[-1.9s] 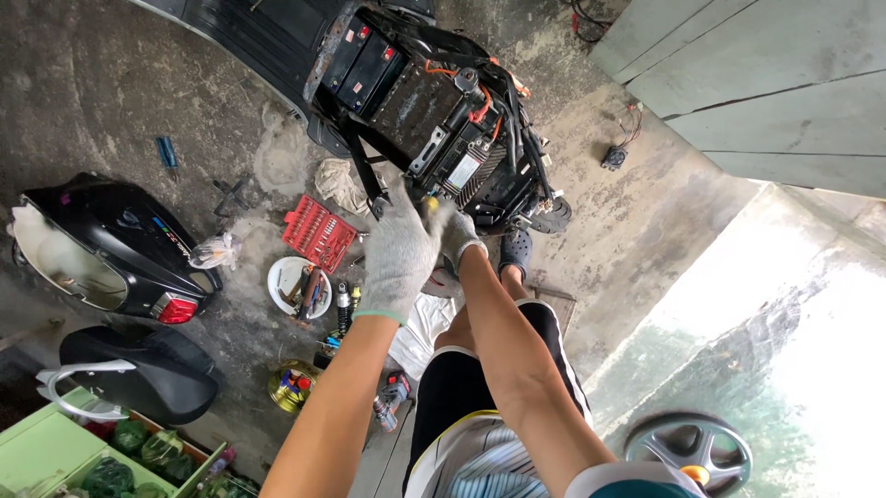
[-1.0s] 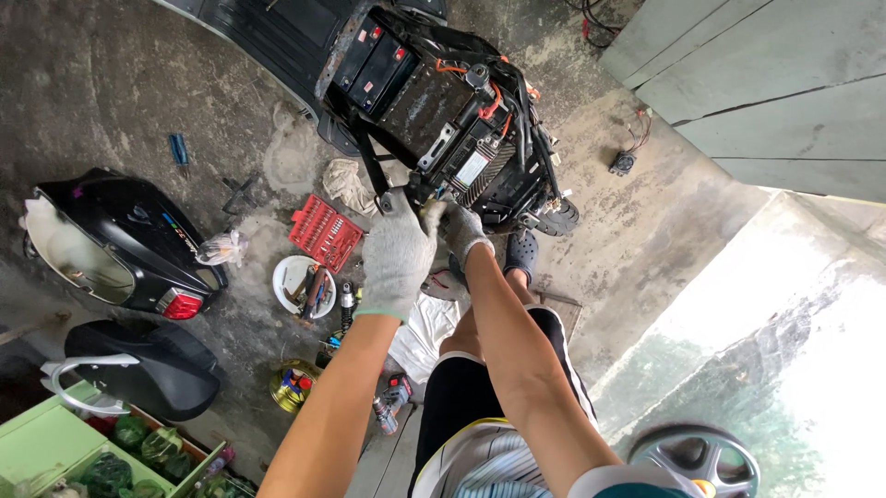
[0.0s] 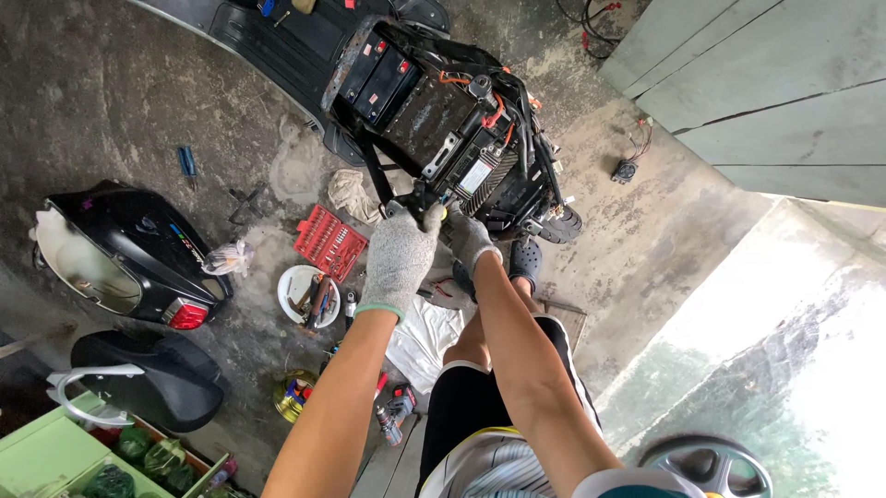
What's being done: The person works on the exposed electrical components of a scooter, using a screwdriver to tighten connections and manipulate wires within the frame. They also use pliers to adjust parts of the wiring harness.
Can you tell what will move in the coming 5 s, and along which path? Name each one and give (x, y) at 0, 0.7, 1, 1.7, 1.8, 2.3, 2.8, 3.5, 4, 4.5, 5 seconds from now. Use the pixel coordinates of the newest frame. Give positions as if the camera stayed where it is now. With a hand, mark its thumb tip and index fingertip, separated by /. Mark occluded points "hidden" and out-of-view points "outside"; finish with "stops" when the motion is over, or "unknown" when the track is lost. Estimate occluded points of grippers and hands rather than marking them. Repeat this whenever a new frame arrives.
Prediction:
left hand: (439, 216)/(413, 222) (444, 231)/(420, 203) (443, 229)/(422, 223) (455, 222)/(439, 221) (454, 215)/(439, 227) (457, 224)/(432, 221) (450, 231)/(422, 237) (446, 239)/(417, 241) (447, 241)/(418, 243) (446, 240)/(417, 238) (443, 226)/(417, 232)
right hand: (471, 217)/(459, 214) (450, 224)/(445, 214) (451, 230)/(449, 212) (451, 216)/(443, 217) (447, 216)/(440, 218) (448, 217)/(437, 217) (450, 219)/(441, 217) (444, 216)/(445, 206) (456, 208)/(448, 213) stops

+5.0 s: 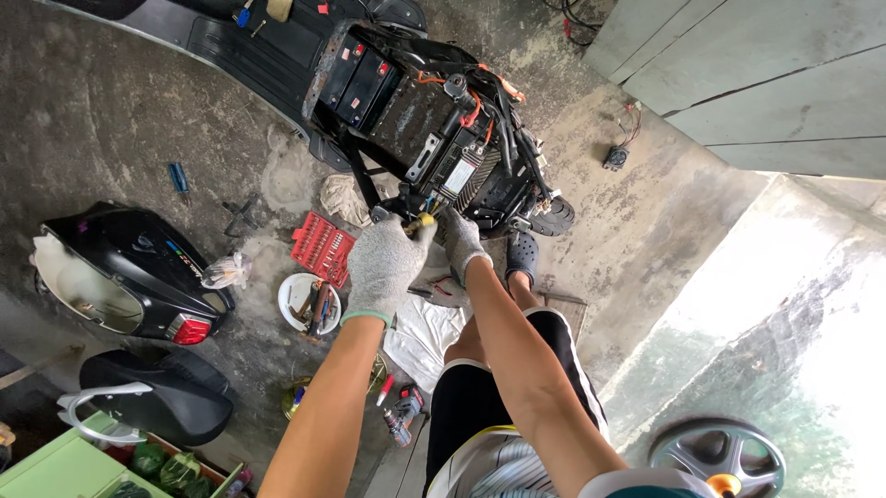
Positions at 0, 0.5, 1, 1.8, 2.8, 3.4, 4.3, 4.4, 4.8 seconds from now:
yellow and black screwdriver: (425, 223) (439, 221) (443, 213) (438, 207) (436, 214) (440, 215) (440, 212) (433, 207) (429, 212)
left hand: (431, 226)/(405, 234) (454, 241)/(428, 203) (457, 229)/(438, 193) (439, 227)/(425, 209) (434, 232)/(418, 204) (456, 227)/(426, 199) (450, 228)/(423, 190) (451, 220)/(406, 191) (448, 222)/(412, 197)
right hand: (448, 213)/(443, 211) (440, 229)/(450, 211) (449, 213)/(445, 209) (450, 202)/(444, 208) (446, 214)/(450, 210) (438, 236)/(443, 217) (449, 215)/(442, 213) stops

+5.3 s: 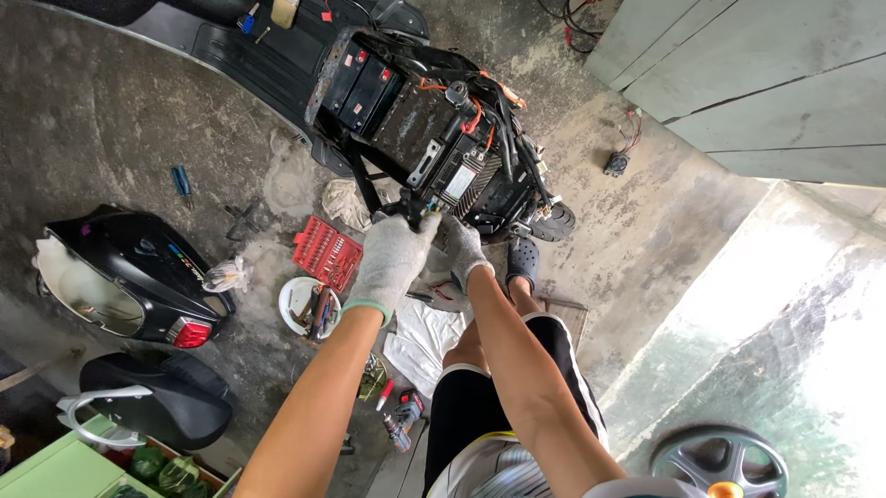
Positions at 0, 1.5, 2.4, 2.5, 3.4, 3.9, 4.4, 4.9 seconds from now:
yellow and black screwdriver: (431, 217) (436, 225) (384, 310) (410, 319) (474, 264) stops
black cable with yellow, green and blue wires: hidden hidden (439, 217) (445, 211) (472, 244) (460, 243) stops
left hand: (440, 221)/(418, 234) (447, 230)/(427, 243) (380, 335)/(399, 332) (412, 344)/(421, 338) (482, 278)/(486, 271) stops
right hand: (441, 241)/(441, 216) (451, 219)/(443, 223) (461, 211)/(447, 214) (469, 216)/(447, 220) (487, 238)/(484, 240) (473, 241)/(477, 245) stops

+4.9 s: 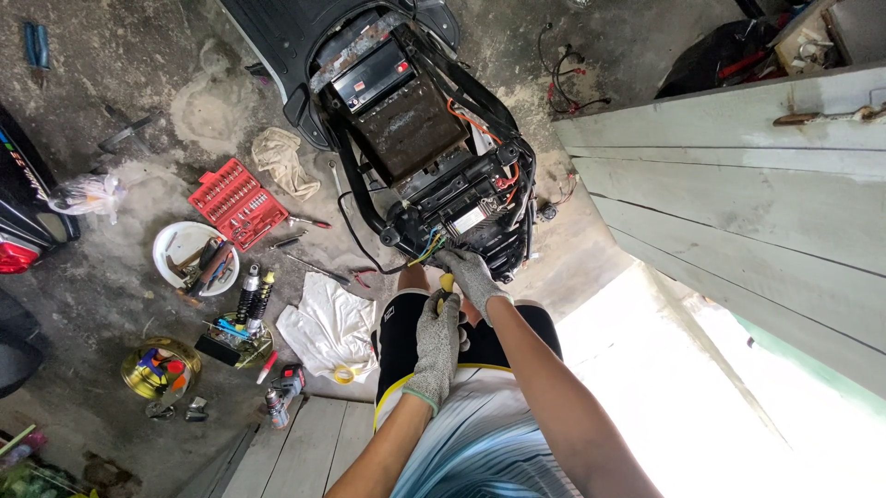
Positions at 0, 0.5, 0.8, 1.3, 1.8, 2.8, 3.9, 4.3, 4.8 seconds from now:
black cable with yellow, green and blue wires: (425, 252) (422, 252) (422, 252) (421, 257) (407, 278) (412, 273) (417, 264) (416, 261) (416, 269)
left hand: (455, 298)/(455, 290) (454, 298)/(452, 291) (453, 297)/(453, 291) (444, 285)/(446, 287) (440, 292)/(448, 303) (449, 292)/(452, 304) (443, 283)/(449, 295) (439, 282)/(443, 290) (444, 289)/(446, 290)
right hand: (442, 253)/(439, 255) (440, 253)/(438, 255) (440, 252)/(440, 254) (444, 264)/(437, 256) (443, 276)/(436, 269) (448, 261)/(440, 259) (438, 258)/(430, 259) (437, 255)/(427, 260) (428, 270)/(423, 263)

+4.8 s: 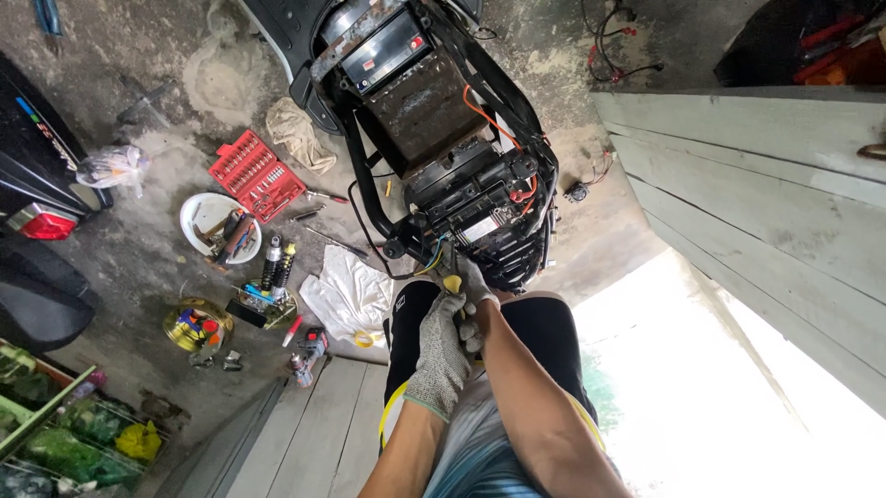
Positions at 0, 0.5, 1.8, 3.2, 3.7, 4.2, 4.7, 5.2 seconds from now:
yellow and black screwdriver: (451, 285) (447, 280) (452, 275) (475, 320) (577, 388) (566, 411) (557, 435) (550, 439)
black cable with yellow, green and blue wires: (432, 259) (430, 254) (433, 255) (434, 250) (431, 232) (427, 242) (418, 245) (418, 245)
left hand: (457, 297)/(458, 299) (456, 293)/(457, 305) (464, 285)/(459, 272) (443, 307)/(445, 309) (418, 217)/(391, 197) (420, 230)/(408, 204) (423, 236)/(417, 227) (422, 235)/(416, 222)
right hand: (446, 259)/(440, 251) (458, 252)/(448, 260) (453, 237)/(442, 236) (489, 263)/(473, 275) (596, 348)/(577, 345) (586, 389)/(571, 382) (586, 406)/(567, 396) (578, 413)/(561, 402)

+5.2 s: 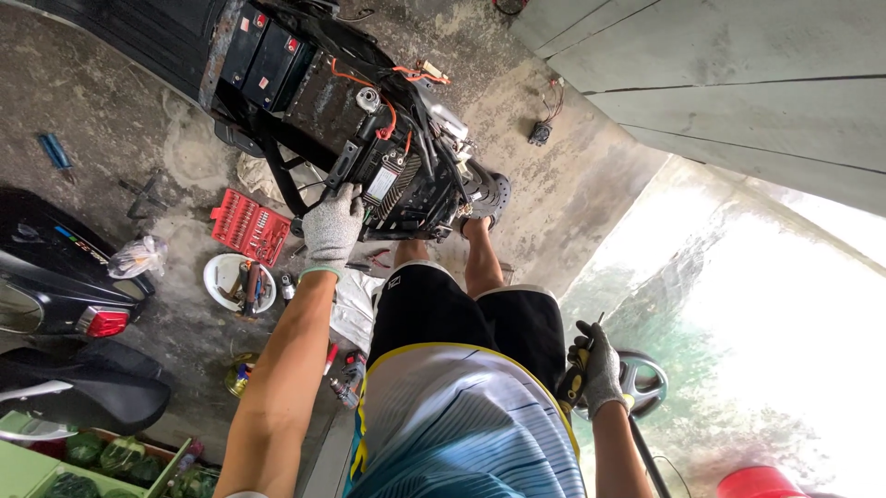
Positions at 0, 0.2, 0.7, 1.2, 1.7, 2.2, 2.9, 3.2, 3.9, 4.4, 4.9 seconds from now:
yellow and black screwdriver: (579, 362) (577, 362) (579, 365) (577, 364) (576, 363) (576, 365) (576, 362) (577, 360) (577, 355) (574, 348) (576, 331)
left hand: (360, 198)/(352, 189) (363, 194)/(350, 196) (359, 192)/(350, 194) (359, 193)/(352, 194) (362, 194)/(355, 194) (365, 196)/(357, 193) (362, 201)/(350, 188) (364, 197)/(353, 197) (363, 192)/(354, 201) (365, 189)/(357, 199) (382, 181)/(376, 188)
right hand: (595, 325)/(577, 323) (593, 325)/(574, 323) (595, 329)/(577, 327) (593, 328)/(574, 326) (592, 328)/(573, 326) (592, 328)/(574, 327) (591, 325)/(574, 325) (590, 324)/(573, 324) (589, 321)/(571, 322) (584, 310)/(567, 311) (583, 291)/(566, 296)

